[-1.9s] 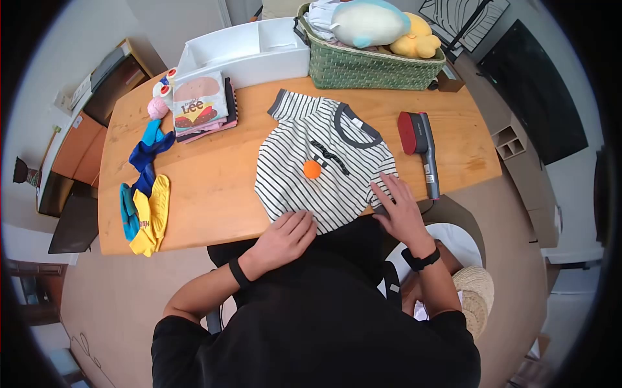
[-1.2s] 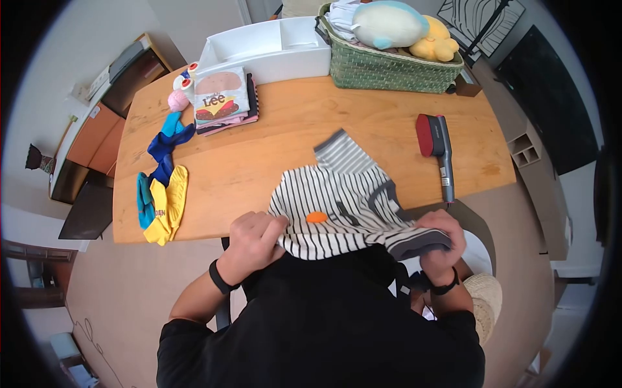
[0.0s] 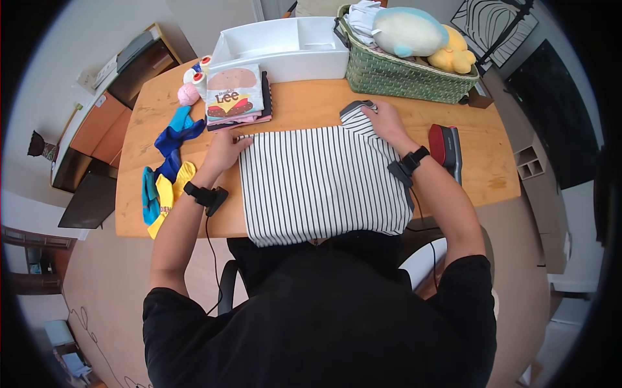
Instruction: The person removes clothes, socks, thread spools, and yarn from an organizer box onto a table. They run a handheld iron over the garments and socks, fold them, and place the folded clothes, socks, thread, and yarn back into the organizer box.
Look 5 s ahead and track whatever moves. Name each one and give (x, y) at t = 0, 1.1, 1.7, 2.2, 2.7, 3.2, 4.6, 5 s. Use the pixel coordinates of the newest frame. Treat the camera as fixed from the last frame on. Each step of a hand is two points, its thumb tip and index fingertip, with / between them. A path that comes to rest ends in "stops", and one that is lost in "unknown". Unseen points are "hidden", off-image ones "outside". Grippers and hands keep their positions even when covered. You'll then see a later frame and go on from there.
grey and red handheld iron: (448, 152) (448, 152) (448, 152) (448, 152) (448, 152) (448, 152) (449, 149) (377, 133)
left hand: (251, 141)/(245, 145) (303, 238)/(291, 179) (340, 125)/(329, 114) (342, 112)/(343, 112) (343, 108)/(338, 105) (358, 164)/(357, 120) (351, 119)/(336, 104) (345, 113)/(334, 105)
right hand: (364, 107)/(367, 104) (352, 204)/(362, 161) (357, 177)/(367, 139) (358, 178)/(361, 144) (357, 167)/(369, 131) (358, 151)/(369, 115) (449, 176)/(453, 158) (392, 162)/(386, 123)

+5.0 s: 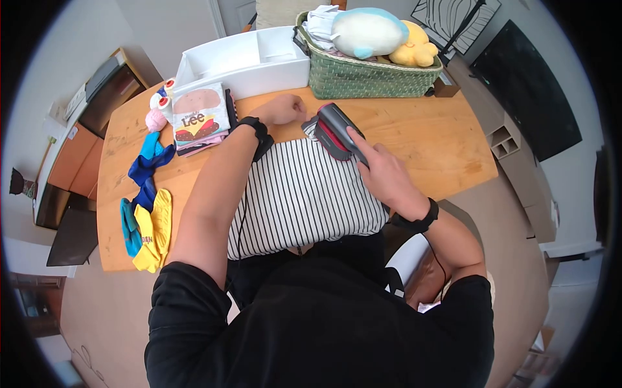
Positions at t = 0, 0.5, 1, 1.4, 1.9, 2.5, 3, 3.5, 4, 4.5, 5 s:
grey and red handheld iron: (344, 138) (333, 135) (332, 128) (341, 124) (350, 120) (370, 150) (371, 165) (292, 162) (295, 152) (268, 158) (242, 168)
left hand: (311, 121)/(300, 114) (305, 129)/(302, 118) (304, 129)/(303, 119) (304, 129)/(303, 119) (304, 129)/(303, 119) (320, 123)/(316, 107) (323, 121)/(323, 108) (250, 209)/(233, 165) (227, 200)/(218, 164) (221, 191)/(218, 162) (216, 182)/(217, 160)
right hand: (363, 165)/(353, 127) (342, 157)/(336, 124) (343, 149)/(336, 118) (350, 146)/(343, 116) (360, 140)/(354, 110) (384, 179)/(379, 144) (381, 195)/(378, 161) (312, 189)/(296, 158) (310, 171)/(298, 138) (287, 174)/(269, 144) (265, 182)/(242, 158)

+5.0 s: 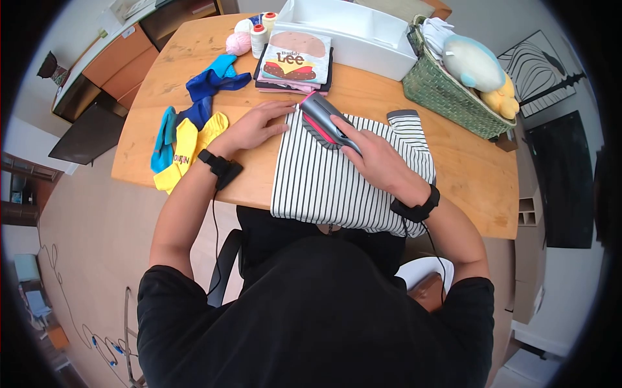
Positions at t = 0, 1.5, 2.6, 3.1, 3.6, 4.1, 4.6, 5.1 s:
black and white striped T-shirt: (349, 173) (349, 173) (349, 173) (349, 173) (349, 173) (352, 174) (353, 158) (357, 157)
grey and red handheld iron: (330, 127) (305, 182) (401, 157) (443, 175) (472, 168) stops
right hand: (347, 151)/(335, 117) (329, 209)/(306, 179) (404, 185)/(410, 152) (442, 199)/(453, 171) (470, 180)/(477, 171) (450, 163)/(462, 155) (430, 124)/(435, 123) (398, 199)/(410, 167)

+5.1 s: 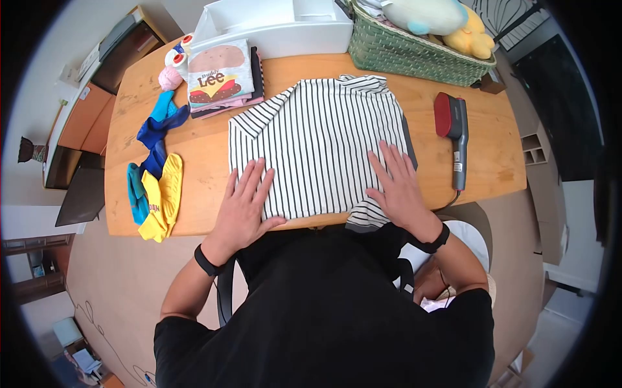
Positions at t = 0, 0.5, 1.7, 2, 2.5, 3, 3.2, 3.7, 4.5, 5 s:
grey and red handheld iron: (454, 125) (454, 125) (273, 170) (266, 167) (252, 196) (266, 205) (273, 202) (247, 210) (269, 211) (321, 193)
left hand: (280, 213)/(267, 167) (264, 149)/(253, 116) (241, 211)/(236, 198) (241, 211)/(234, 199) (239, 212)/(234, 198) (240, 212)/(239, 197) (239, 212)/(240, 196) (225, 196)/(230, 185) (243, 217)/(238, 187) (244, 217)/(239, 188)
right hand: (371, 187)/(375, 150) (370, 186)/(371, 155) (311, 200)/(291, 158) (296, 196)/(277, 154) (289, 222)/(265, 183) (301, 237)/(281, 199) (307, 234)/(289, 196) (293, 235)/(262, 201) (306, 242)/(283, 207) (348, 227)/(338, 187)

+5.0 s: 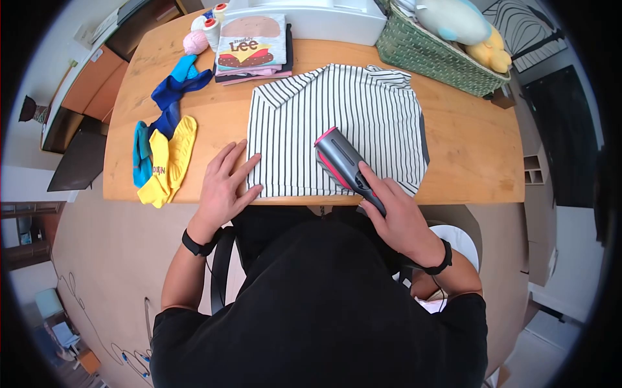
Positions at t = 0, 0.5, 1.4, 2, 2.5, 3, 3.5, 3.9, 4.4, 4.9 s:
black and white striped T-shirt: (334, 131) (334, 131) (334, 131) (334, 131) (334, 131) (334, 131) (340, 130) (346, 108) (352, 111) (352, 111)
grey and red handheld iron: (347, 166) (402, 168) (436, 130) (439, 155) (466, 158) (479, 142) (485, 143) (485, 143) (484, 143) (474, 153)
left hand: (257, 187)/(257, 156) (257, 187)/(259, 156) (389, 115)/(399, 99) (397, 108)/(405, 91) (397, 108)/(406, 91) (317, 166)/(319, 121) (296, 183)/(294, 130) (294, 142)/(293, 98) (366, 214)/(384, 177) (370, 222)/(391, 187)
right hand: (367, 205)/(364, 162) (410, 205)/(419, 167) (439, 157)/(452, 126) (441, 187)/(455, 153) (466, 180)/(482, 156) (482, 158)/(489, 148) (387, 174)/(389, 142) (385, 143)/(387, 112) (478, 152)/(494, 145) (471, 171)/(483, 147)

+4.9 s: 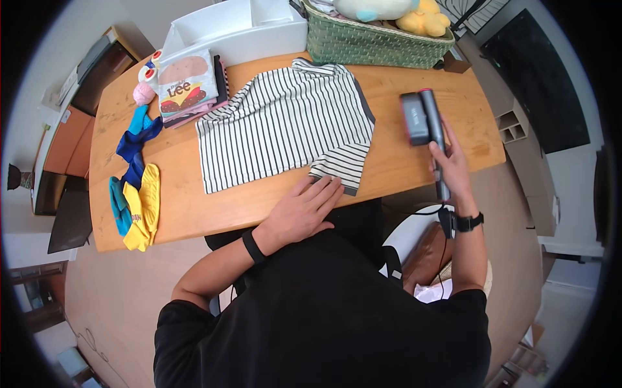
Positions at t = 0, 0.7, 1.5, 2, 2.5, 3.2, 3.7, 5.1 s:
black and white striped T-shirt: (287, 123) (287, 123) (287, 123) (287, 123) (287, 123) (288, 131) (300, 141) (293, 147)
grey and red handheld iron: (427, 128) (365, 169) (349, 170) (359, 167) (412, 146) (430, 125) stops
left hand: (333, 226)/(343, 187) (325, 216)/(326, 183) (324, 213)/(325, 185) (323, 212)/(325, 186) (327, 213)/(328, 186) (350, 206)/(349, 199) (259, 223)/(244, 189) (222, 190)/(208, 160)
right hand: (428, 148)/(438, 119) (379, 196)/(368, 162) (365, 196)/(353, 162) (371, 194)/(360, 162) (420, 160)/(428, 133) (382, 188)/(378, 160) (372, 198)/(355, 189) (361, 142)/(362, 144)

